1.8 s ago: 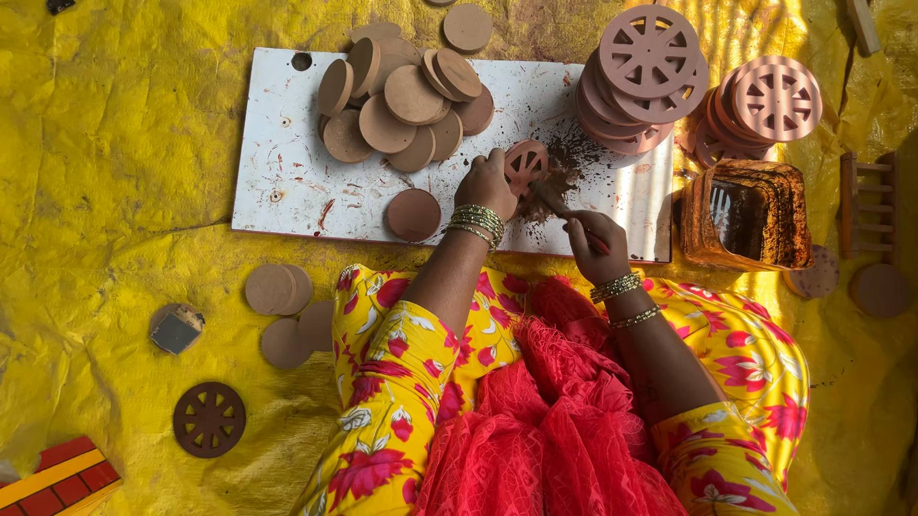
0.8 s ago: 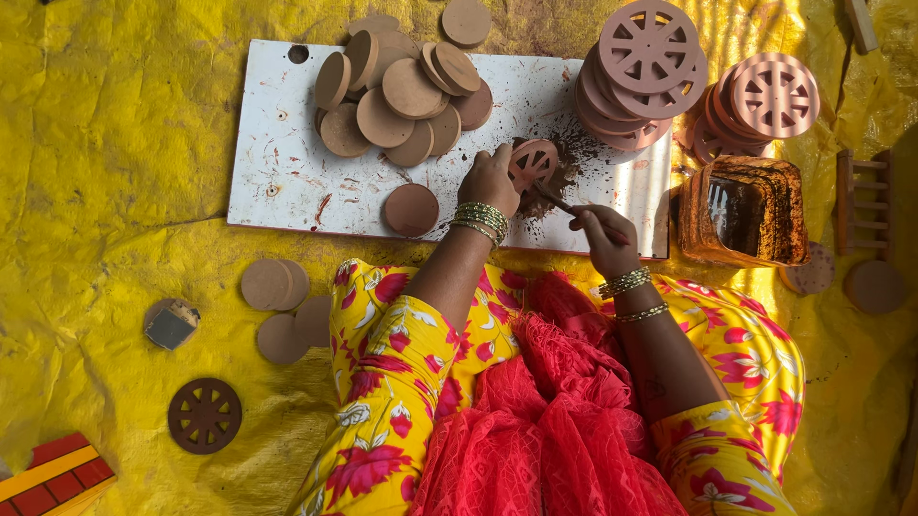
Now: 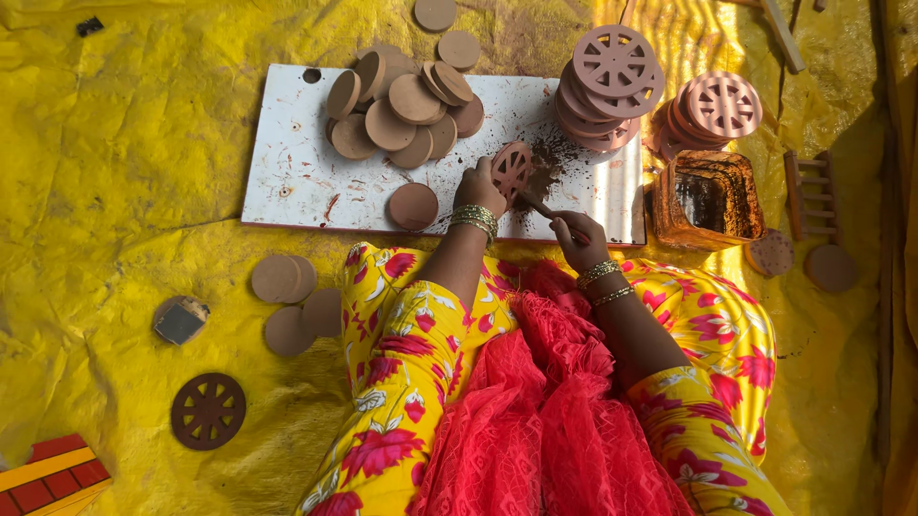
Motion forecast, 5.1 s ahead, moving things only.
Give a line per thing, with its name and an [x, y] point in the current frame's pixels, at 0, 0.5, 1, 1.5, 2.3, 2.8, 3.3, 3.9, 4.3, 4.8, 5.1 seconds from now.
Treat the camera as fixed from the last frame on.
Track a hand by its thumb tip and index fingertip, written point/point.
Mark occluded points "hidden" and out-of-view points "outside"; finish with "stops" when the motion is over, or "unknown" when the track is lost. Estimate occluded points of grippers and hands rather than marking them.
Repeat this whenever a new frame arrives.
reddish-brown spoked wheel: [509, 171] [490, 183] [486, 200] [486, 173] [492, 139] [492, 163] [502, 170] [497, 160] stops
paintbrush with red handle: [549, 214] [607, 253] [634, 268] [589, 234] [553, 186] [557, 187] [548, 187] [539, 193] stops
left hand: [499, 191]/[491, 160] [483, 204]/[468, 179] [495, 220]/[467, 202] [491, 191]/[469, 173] [484, 145]/[474, 133] [486, 158]/[477, 148] [487, 160]/[483, 145] [485, 159]/[482, 152] [486, 158]/[481, 150] [480, 158]/[480, 150] [489, 163]/[480, 148]
right hand: [550, 213]/[544, 206] [647, 247]/[618, 235] [680, 266]/[648, 250] [606, 229]/[594, 225] [557, 194]/[554, 187] [557, 199]/[553, 188] [552, 202]/[547, 187] [540, 206]/[537, 192] [535, 204]/[532, 191] [540, 198]/[536, 187] [537, 206]/[531, 193]

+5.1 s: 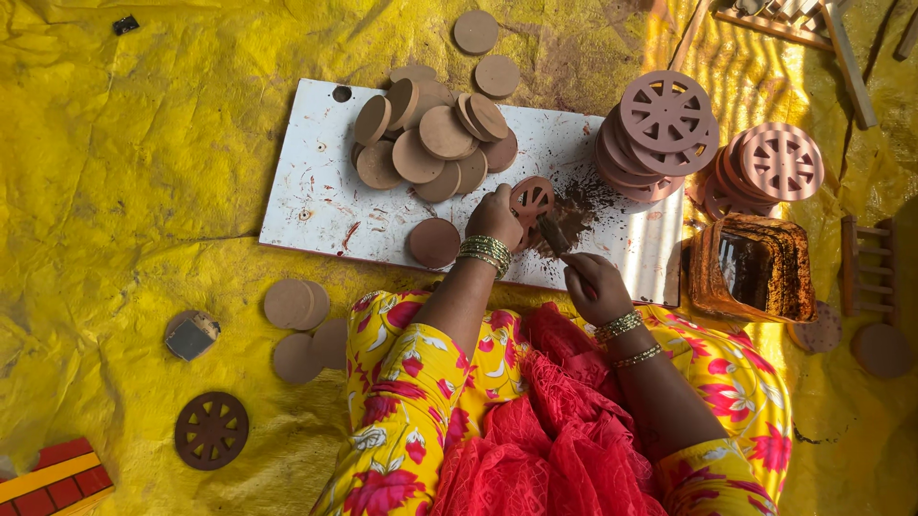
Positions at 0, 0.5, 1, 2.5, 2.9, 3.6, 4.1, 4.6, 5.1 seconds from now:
paintbrush with red handle: [565, 254] [574, 253] [591, 249] [574, 256] [568, 247] stops
left hand: [518, 214]/[510, 197] [512, 214]/[510, 197] [520, 217]/[526, 194] [512, 219]/[512, 193] [515, 222]/[514, 194] [508, 222]/[496, 202] [508, 225]/[492, 205] [507, 225]/[487, 203] [501, 227]/[480, 202]
right hand: [567, 272]/[562, 256] [580, 274]/[572, 255] [595, 264]/[587, 248] [576, 272]/[569, 256] [569, 270]/[563, 253] [576, 259]/[568, 247] stops

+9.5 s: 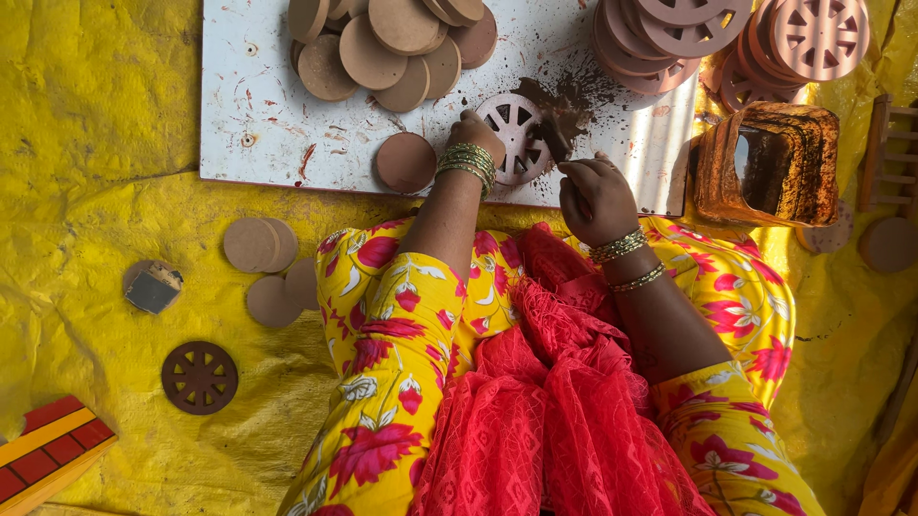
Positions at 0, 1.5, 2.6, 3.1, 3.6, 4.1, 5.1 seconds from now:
reddish-brown spoked wheel: [512, 138] [513, 141] [513, 142] [532, 130] [538, 123] [542, 121] [532, 113]
paintbrush with red handle: [565, 163] [576, 149] [559, 168] [578, 146] [598, 148] [595, 161] [585, 146]
left hand: [491, 143]/[465, 117] [490, 142]/[472, 109] [491, 139]/[471, 115] [509, 126]/[494, 116] [519, 127]/[520, 105] [522, 138]/[532, 96] [519, 113]/[518, 100]
right hand: [565, 182]/[560, 167] [576, 168]/[571, 153] [561, 188]/[555, 173] [579, 165]/[574, 148] [608, 151]/[598, 150] [602, 161]/[593, 159] [595, 154]/[584, 147]

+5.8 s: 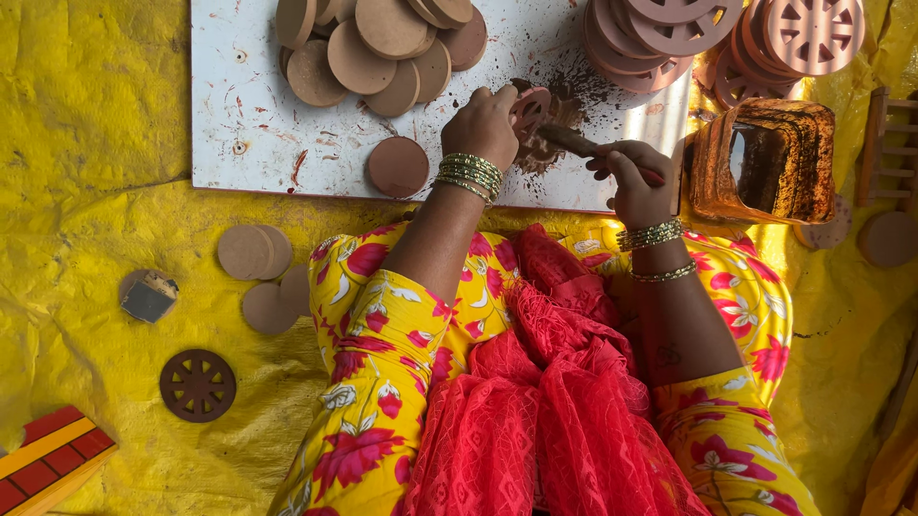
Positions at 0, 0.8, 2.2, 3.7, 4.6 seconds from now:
paintbrush with red handle: [598, 152] [555, 166] [566, 160] [569, 154] [556, 157]
left hand: [513, 117]/[513, 96] [508, 115]/[507, 100] [517, 119]/[518, 105] [498, 114]/[488, 98] [509, 125]/[503, 95]
right hand: [616, 154]/[600, 151] [563, 187]/[553, 173] [571, 180]/[561, 166] [572, 164]/[566, 154] [557, 180]/[552, 163]

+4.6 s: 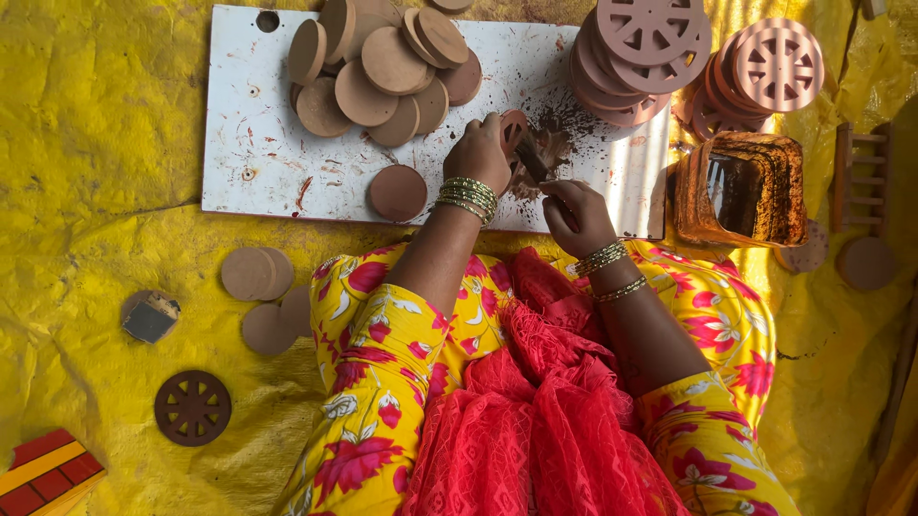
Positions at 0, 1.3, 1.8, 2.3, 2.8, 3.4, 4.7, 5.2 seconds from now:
left hand: [501, 153]/[496, 126] [496, 157]/[492, 130] [497, 156]/[496, 127] [499, 159]/[496, 129] [490, 153]/[495, 126] [481, 154]/[476, 127] [476, 154]/[479, 130] [501, 146]/[489, 122]
right hand: [547, 203]/[542, 188] [562, 206]/[555, 196] [559, 214]/[551, 195] [565, 211]/[555, 193] [567, 209]/[558, 193] [570, 200]/[558, 191] [565, 194]/[555, 188] [542, 203]/[542, 188]

